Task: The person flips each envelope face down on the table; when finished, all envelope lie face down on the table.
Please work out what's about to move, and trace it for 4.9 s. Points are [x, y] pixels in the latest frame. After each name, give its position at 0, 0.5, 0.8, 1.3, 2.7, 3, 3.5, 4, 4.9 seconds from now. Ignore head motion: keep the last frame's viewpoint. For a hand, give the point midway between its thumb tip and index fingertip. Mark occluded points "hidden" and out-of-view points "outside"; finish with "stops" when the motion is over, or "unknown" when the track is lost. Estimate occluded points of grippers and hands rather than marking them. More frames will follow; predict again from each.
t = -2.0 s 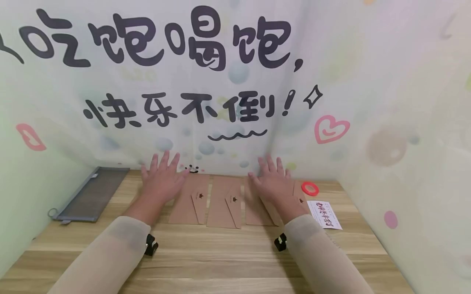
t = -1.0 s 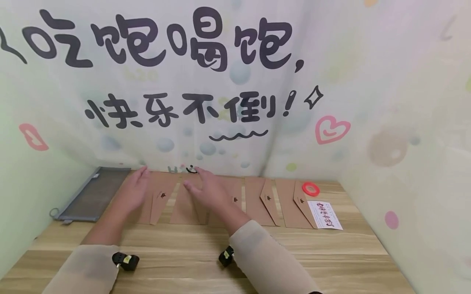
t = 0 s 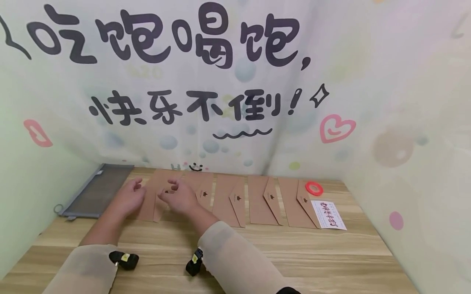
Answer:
brown kraft envelope: [153, 195] [156, 193] [158, 189] [160, 183] [151, 192] [150, 195] [154, 194] stops
left hand: [142, 182] [149, 185] [157, 183] [163, 177] [141, 179] [138, 185] [140, 184] [168, 178] [190, 183]
right hand: [162, 185] [169, 181] [166, 183] [158, 181] [160, 189] [161, 190] [163, 189] [197, 181] [212, 185]

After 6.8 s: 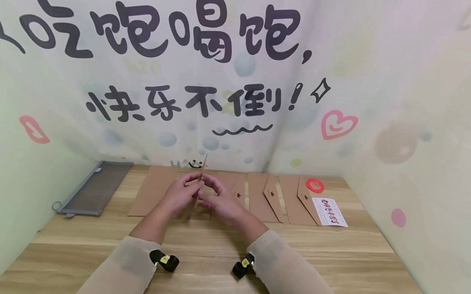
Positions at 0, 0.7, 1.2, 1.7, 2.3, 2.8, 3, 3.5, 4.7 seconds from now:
brown kraft envelope: [199, 185] [194, 187] [192, 190] stops
left hand: [203, 177] [189, 171] [180, 178] [185, 183] [200, 181] [217, 182] [222, 181] [223, 184] [235, 185]
right hand: [199, 183] [202, 186] [206, 185] [208, 184] [229, 175] [248, 176] [252, 178] [250, 183] [244, 182]

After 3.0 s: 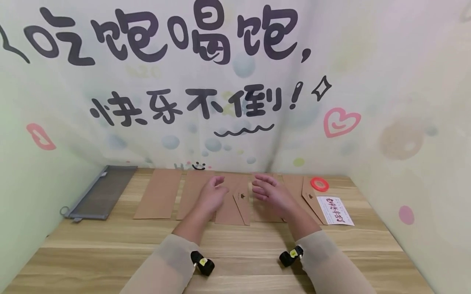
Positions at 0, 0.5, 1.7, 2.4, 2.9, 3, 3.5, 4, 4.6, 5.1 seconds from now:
brown kraft envelope: [233, 199] [233, 199] [238, 192] [235, 191] [234, 190] [234, 190] [235, 194] stops
left hand: [225, 182] [226, 185] [238, 186] [234, 177] [227, 178] [226, 180] [222, 187] [222, 191] [238, 185] [260, 190]
right hand: [255, 178] [253, 183] [247, 182] [238, 191] [243, 190] [244, 189] [248, 188] [249, 188] [258, 184] [284, 186]

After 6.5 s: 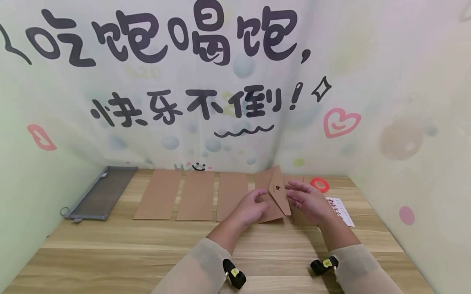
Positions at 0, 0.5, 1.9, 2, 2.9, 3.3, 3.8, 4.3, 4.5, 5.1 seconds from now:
left hand: [269, 197] [277, 196] [270, 191] [270, 192] [259, 199] [274, 200] [296, 203] [299, 203] stops
right hand: [288, 186] [280, 187] [281, 193] [282, 193] [285, 191] [298, 186] [315, 186] stops

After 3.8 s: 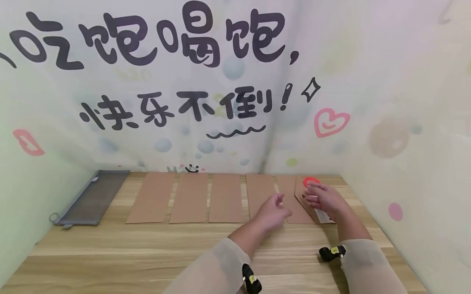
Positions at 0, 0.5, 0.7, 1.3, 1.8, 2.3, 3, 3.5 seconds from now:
brown kraft envelope: [296, 199] [296, 199] [296, 199] [298, 197] [295, 190] [290, 193] [293, 196] [295, 200]
left hand: [288, 202] [291, 202] [291, 202] [294, 204] [300, 198] [298, 193] [288, 197] [285, 200]
right hand: [307, 185] [310, 186] [309, 187] [310, 184] [300, 181] [291, 183] [303, 186] [308, 185]

